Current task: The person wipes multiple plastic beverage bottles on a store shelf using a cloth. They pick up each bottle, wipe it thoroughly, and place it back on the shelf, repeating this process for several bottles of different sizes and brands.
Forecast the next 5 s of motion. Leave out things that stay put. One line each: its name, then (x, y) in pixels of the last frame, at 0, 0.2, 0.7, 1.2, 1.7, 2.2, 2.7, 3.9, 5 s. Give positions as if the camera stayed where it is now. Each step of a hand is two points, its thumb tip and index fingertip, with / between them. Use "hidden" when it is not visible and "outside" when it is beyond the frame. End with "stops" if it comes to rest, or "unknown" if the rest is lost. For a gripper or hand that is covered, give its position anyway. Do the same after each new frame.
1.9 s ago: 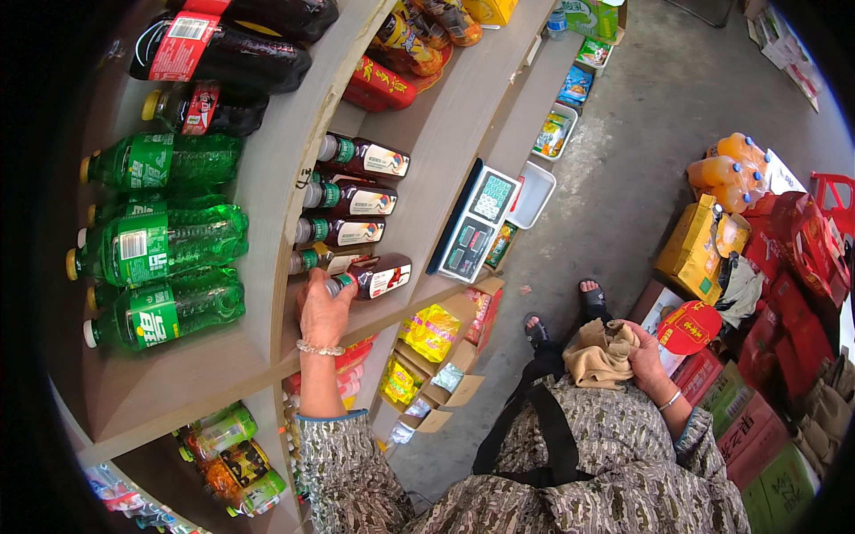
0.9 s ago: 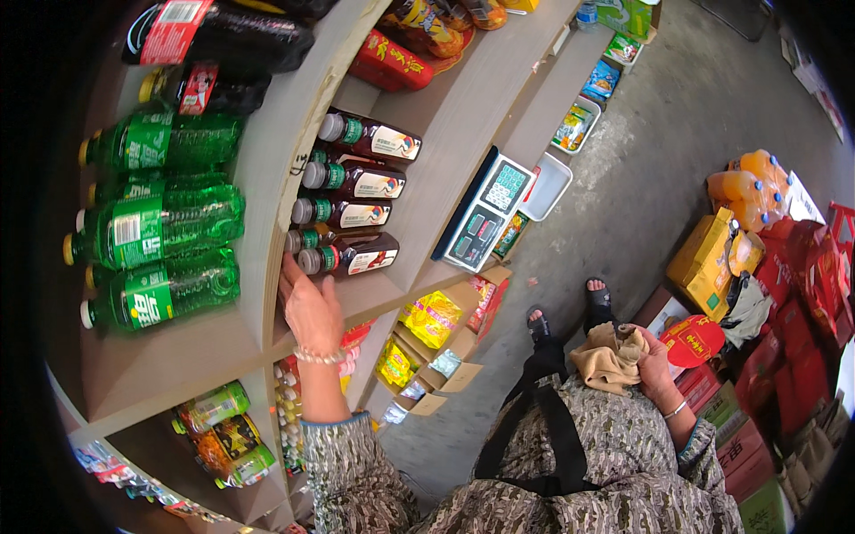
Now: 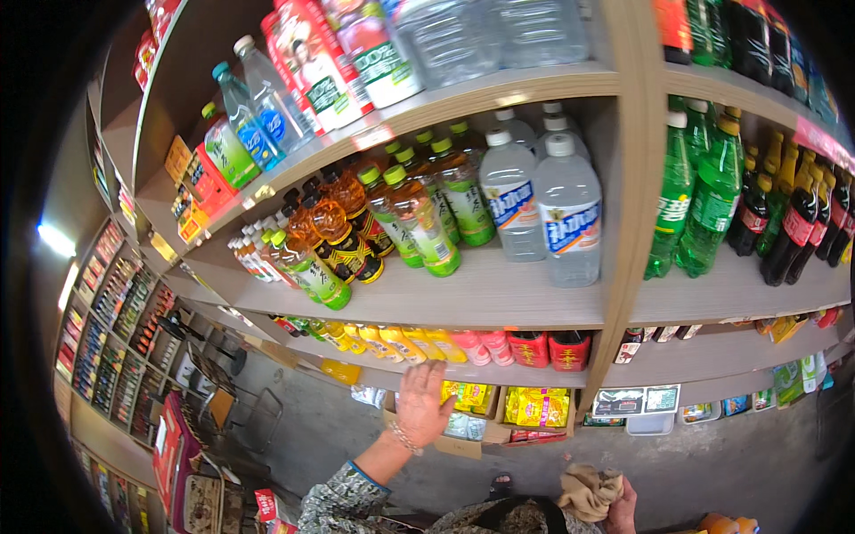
beige cloth: (588, 491) (564, 473) (537, 378) (503, 323) (502, 330) (487, 304) (462, 319) (473, 320) (478, 327)
green tea bottle with lime cap: (422, 224) (422, 224) (422, 224) (422, 224) (426, 215) (428, 242) (430, 242) (466, 220) (483, 212)
left hand: (452, 397)/(442, 361) (408, 375)/(394, 341) (426, 320)/(411, 292) (464, 274)/(437, 249) (469, 257)/(442, 254) (466, 287)/(441, 255) (462, 289)/(448, 259) (395, 182)/(401, 179) (396, 206)/(375, 203)
right hand: (606, 482)/(604, 471) (583, 466)/(587, 446) (553, 373)/(566, 329) (492, 304)/(497, 270) (496, 295)/(494, 261) (504, 242)/(504, 221) (448, 287)/(473, 242) (471, 272)/(503, 230) (478, 268)/(507, 234)

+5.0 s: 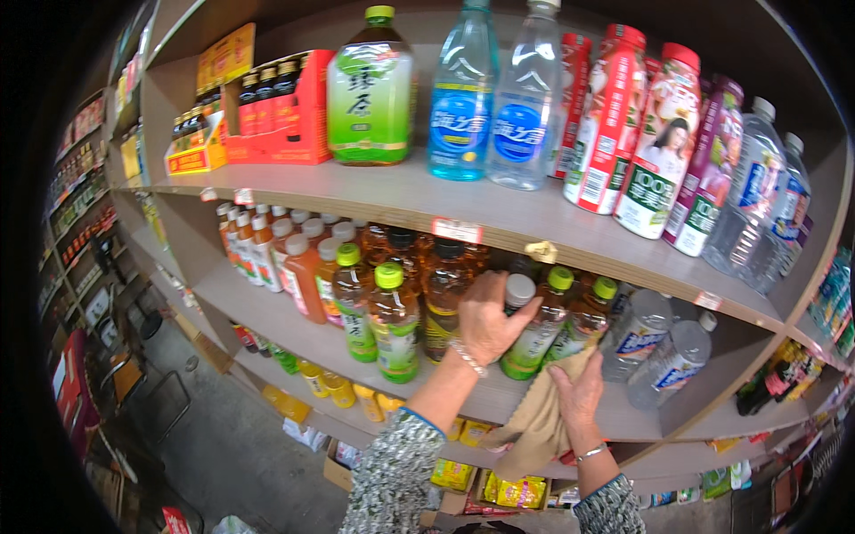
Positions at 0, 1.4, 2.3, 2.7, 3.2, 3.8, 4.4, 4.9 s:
beige cloth: (537, 425) (516, 372) (590, 464) (635, 509) outside outside outside outside
dark tea bottle with white cap: (513, 302) (494, 336) (557, 506) outside outside (640, 524) stops
left hand: (536, 297)/(510, 281) (491, 361)/(478, 321) (547, 530)/(568, 498) outside outside/(622, 531) (640, 530)/(643, 510) outside/(643, 525) outside/(636, 526)
right hand: (551, 371)/(587, 347) (477, 412)/(507, 369) (622, 458)/(607, 449) (651, 502)/(644, 499) outside outside (623, 529)/(607, 525) (617, 528)/(596, 524)

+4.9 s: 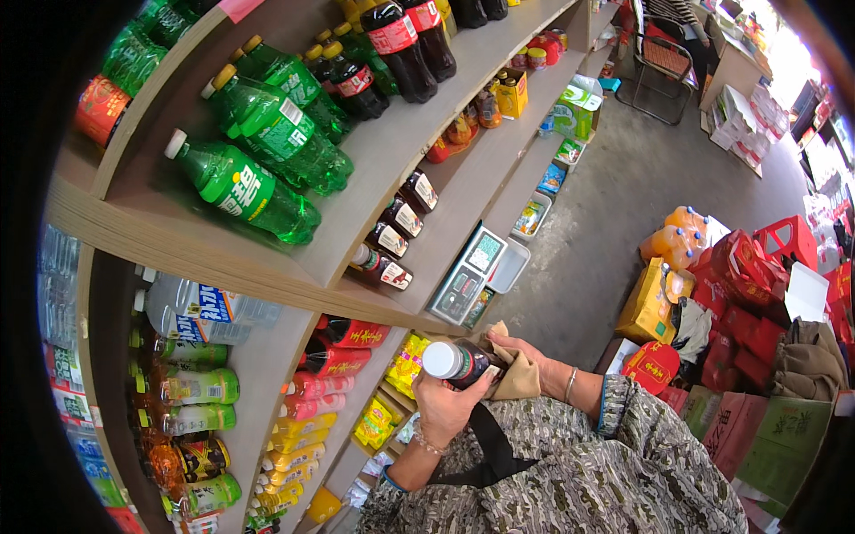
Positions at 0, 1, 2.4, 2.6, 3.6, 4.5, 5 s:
beige cloth: (516, 371) (516, 373) (549, 377) (553, 384) (556, 390) (552, 396) (551, 396)
dark tea bottle with white cap: (383, 268) (383, 268) (383, 268) (383, 268) (386, 268) (405, 279) (406, 283)
dark tea bottle with white cap: (461, 364) (451, 352) (415, 241) stops
left hand: (492, 373)/(468, 351) (427, 336)/(426, 323) (426, 242)/(412, 228) (423, 238)/(409, 223) (382, 256)/(355, 251) (423, 285)/(398, 271) (425, 288)/(400, 273)
right hand: (489, 331)/(473, 345) (485, 340)/(468, 352) (547, 354)/(539, 358) (556, 357)/(540, 362) (551, 372)/(534, 375) (548, 380)/(540, 380) (550, 378)/(542, 380)

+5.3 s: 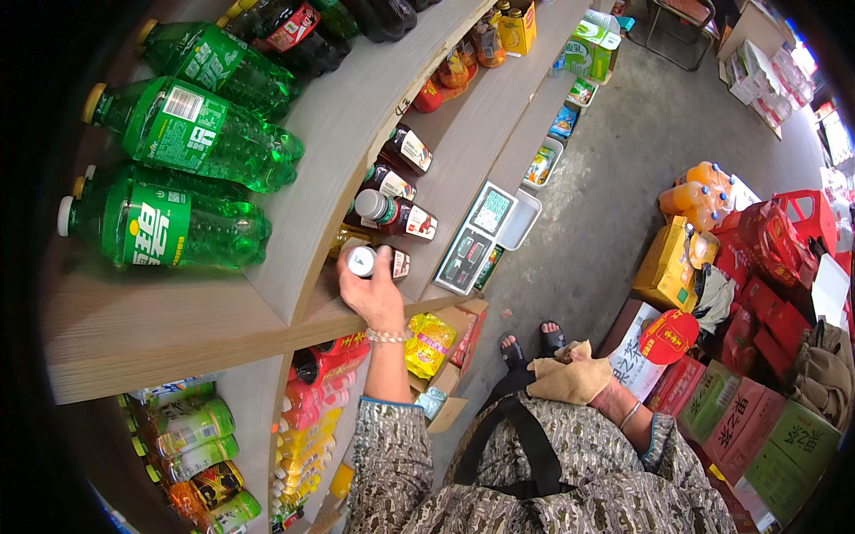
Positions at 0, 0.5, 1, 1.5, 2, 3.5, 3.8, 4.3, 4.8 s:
beige cloth: (568, 376) (568, 374) (566, 374) (567, 373) (572, 370) (292, 479) (256, 474) (198, 482) (267, 460)
left hand: (386, 248)/(360, 246) (357, 237)/(328, 234) (385, 210)/(368, 182) (370, 213)/(358, 189) (375, 237)/(338, 198) (243, 428)/(208, 419) (243, 429)/(223, 418) (248, 442)/(217, 430) (262, 444)/(238, 430)
right hand: (564, 354)/(551, 357) (569, 355)/(545, 360) (569, 352)/(561, 352) (572, 351)/(567, 350) (578, 344)/(567, 341) (310, 476)/(275, 480) (253, 470)/(222, 450) (218, 480)/(173, 476) (262, 456)/(231, 432)

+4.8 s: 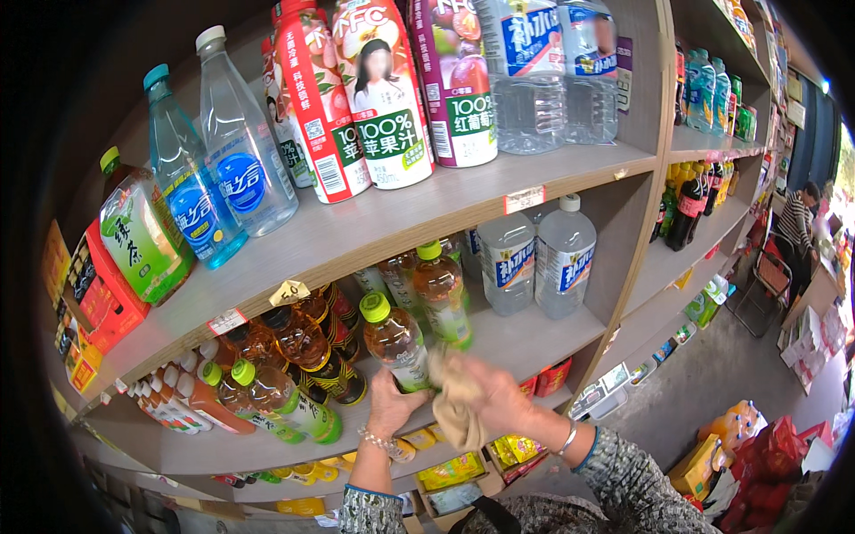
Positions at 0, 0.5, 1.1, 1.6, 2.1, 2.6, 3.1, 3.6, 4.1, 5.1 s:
beige cloth: (457, 398) (460, 401) (543, 423) (549, 430) (511, 319) (447, 337) (463, 372) (377, 381) (533, 460) (499, 467)
green tea bottle with lime cap: (442, 294) (442, 294) (442, 294) (442, 294) (434, 315) (423, 315) (363, 453) (344, 453) (429, 342) (504, 305)
green tea bottle with lime cap: (397, 344) (395, 359) (518, 287) (532, 276) stops
left hand: (432, 390)/(416, 362) (433, 396)/(425, 377) (531, 336)/(501, 322) (494, 346)/(446, 327) (467, 341)/(428, 325) (473, 357)/(438, 322) (405, 467)/(382, 444) (386, 462)/(353, 436) (453, 369)/(444, 356) (423, 294)/(389, 289)
right hand: (456, 392)/(451, 351) (456, 409)/(447, 374) (542, 432)/(550, 388) (544, 436)/(553, 395) (506, 339)/(521, 271) (455, 320)/(458, 286) (470, 360)/(467, 335) (384, 366)/(373, 357) (534, 446)/(526, 420) (515, 456)/(506, 419)

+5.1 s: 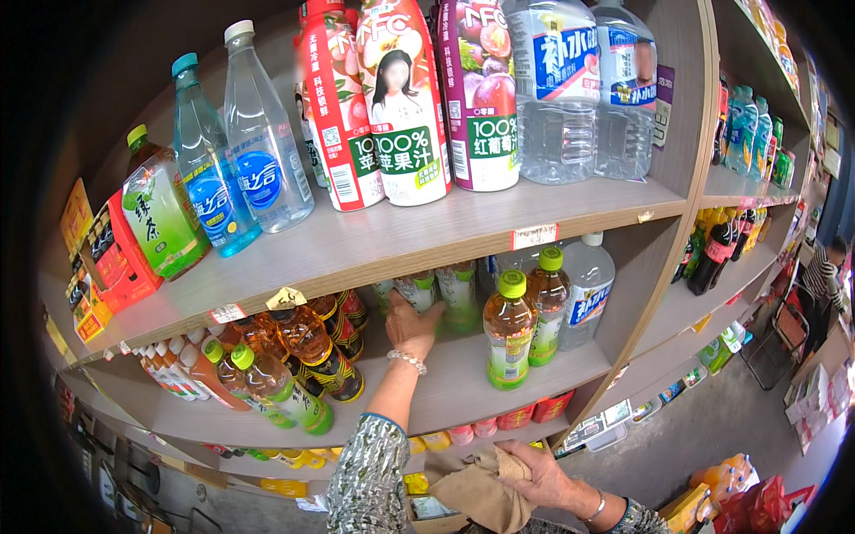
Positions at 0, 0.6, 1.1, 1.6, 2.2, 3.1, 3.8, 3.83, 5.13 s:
beige cloth: (478, 487) (385, 358) (457, 351) (462, 432) (441, 369) (461, 435) (457, 418) (457, 416) (348, 362)
green tea bottle with lime cap: (415, 291) (410, 323) (404, 356) (412, 351) (408, 325) (444, 330) (466, 322) stops
green tea bottle with lime cap: (458, 294) (458, 294) (458, 294) (458, 294) (458, 294) (458, 294) (446, 283) (447, 283) (367, 357)
left hand: (435, 304)/(403, 294) (437, 383)/(413, 350) (451, 384)/(417, 350) (454, 378)/(427, 357) (461, 386)/(420, 345) (465, 375)/(446, 348) (456, 305)/(441, 279) (461, 295)/(444, 269) (418, 394)/(389, 366)
right hand: (497, 480)/(495, 442) (399, 370)/(392, 308) (447, 317)/(440, 313) (466, 414)/(466, 395) (418, 359)/(461, 312) (458, 431)/(465, 414) (441, 414)/(455, 366) (441, 415)/(453, 365) (354, 366)/(351, 305)

